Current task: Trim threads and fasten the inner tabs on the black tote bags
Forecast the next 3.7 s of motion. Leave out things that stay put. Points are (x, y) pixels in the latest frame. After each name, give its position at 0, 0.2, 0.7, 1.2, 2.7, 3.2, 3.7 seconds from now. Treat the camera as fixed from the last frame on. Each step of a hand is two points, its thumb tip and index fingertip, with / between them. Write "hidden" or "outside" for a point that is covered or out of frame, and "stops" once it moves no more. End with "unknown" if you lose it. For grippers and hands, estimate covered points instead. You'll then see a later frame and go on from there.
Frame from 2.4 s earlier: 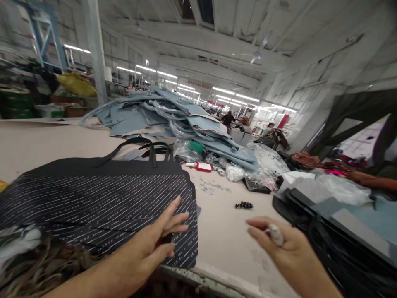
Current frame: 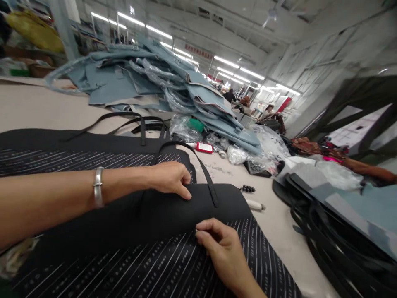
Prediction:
black tote panel with striped lining: (161, 248) (154, 253) (154, 257) (152, 260) hidden hidden (142, 232)
left hand: (189, 196)/(181, 189) (182, 204)/(179, 200) (179, 218)/(182, 218) (180, 220)/(183, 218) unknown
right hand: (198, 230)/(196, 231) (195, 235)/(191, 238) (187, 240)/(183, 244) (187, 238)/(190, 248) (214, 177)/(211, 176) (212, 178)/(210, 180) (195, 186)/(196, 196)

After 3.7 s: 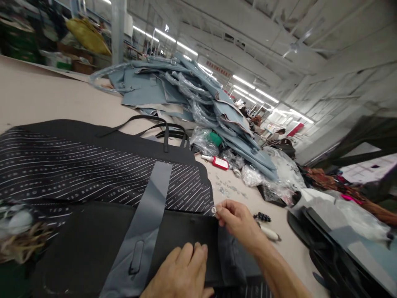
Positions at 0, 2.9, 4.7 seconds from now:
white handheld tool with metal tip: (269, 233) (252, 224) (213, 218)
black tote panel with striped lining: (158, 248) hidden (165, 268)
right hand: (216, 206)/(214, 217) (269, 216)/(266, 210) (189, 205)/(187, 215)

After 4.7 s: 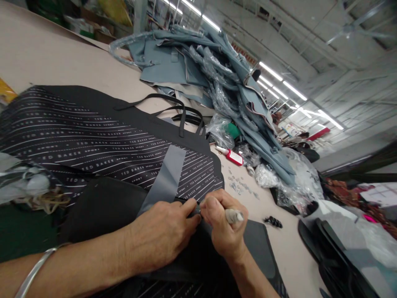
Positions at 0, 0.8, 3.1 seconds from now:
white handheld tool with metal tip: (231, 216) (224, 201) (319, 255)
black tote panel with striped lining: (167, 244) (175, 238) (388, 281)
left hand: (190, 229)/(197, 226) (188, 230)/(190, 227) (213, 286)/(213, 254)
right hand: (208, 197)/(203, 208) (214, 182)/(207, 197) (308, 250)/(304, 245)

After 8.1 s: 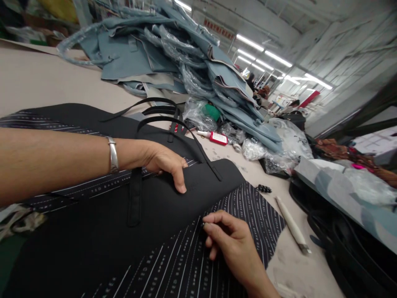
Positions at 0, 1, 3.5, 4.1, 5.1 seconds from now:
black tote panel with striped lining: (155, 244) (164, 238) (172, 228) (177, 238) (191, 234)
small black fastener: (203, 223) (198, 217) hidden hidden hidden
left hand: (182, 195)/(189, 196) (184, 192)/(192, 195) (213, 279)/(217, 263) (143, 219)/(183, 204) (190, 236)/(211, 224)
right hand: (201, 223)/(200, 225) (198, 213)/(198, 219) (217, 233)/(208, 216) (213, 234)/(205, 215) (204, 287)/(203, 241)

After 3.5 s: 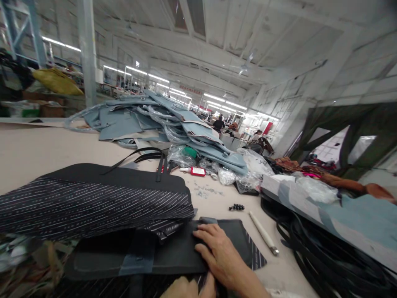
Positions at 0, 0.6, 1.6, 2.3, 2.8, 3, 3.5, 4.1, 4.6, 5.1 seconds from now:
white handheld tool with metal tip: (264, 233) (264, 233) (264, 233) (264, 233) (264, 233) (264, 233) (264, 233) (264, 233) (256, 224) (209, 218)
black tote panel with striped lining: (164, 252) (169, 256) (179, 250) (174, 238) (171, 240) (171, 249) (168, 255) (171, 254) (181, 249) hidden
small silver washer: hidden hidden hidden hidden (191, 194) (187, 207) (183, 223) (183, 217) (183, 223) hidden
left hand: (201, 292)/(205, 279) (143, 242)/(171, 224) (177, 244)/(191, 234) (171, 238)/(183, 235) (173, 235)/(180, 236) (173, 237)/(181, 236) (173, 238)/(181, 235) (173, 238)/(185, 231) (173, 234)/(185, 233) unknown
right hand: (199, 245)/(192, 234) (197, 250)/(191, 236) outside/(191, 261) (193, 194)/(192, 196) (193, 194)/(193, 199) (188, 206)/(190, 213) (187, 224)/(185, 226) (185, 213)/(186, 211) (254, 222)/(256, 216) (216, 192)/(215, 198)

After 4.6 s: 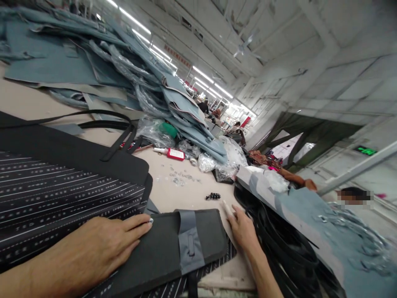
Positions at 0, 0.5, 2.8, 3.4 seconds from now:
white handheld tool with metal tip: (230, 214) (184, 212) (150, 195) (144, 205)
black tote panel with striped lining: (143, 257) hidden (122, 274) (120, 278)
right hand: (230, 214)/(232, 207) (199, 184)/(196, 190) (118, 190)/(116, 203) (113, 201)/(113, 213)

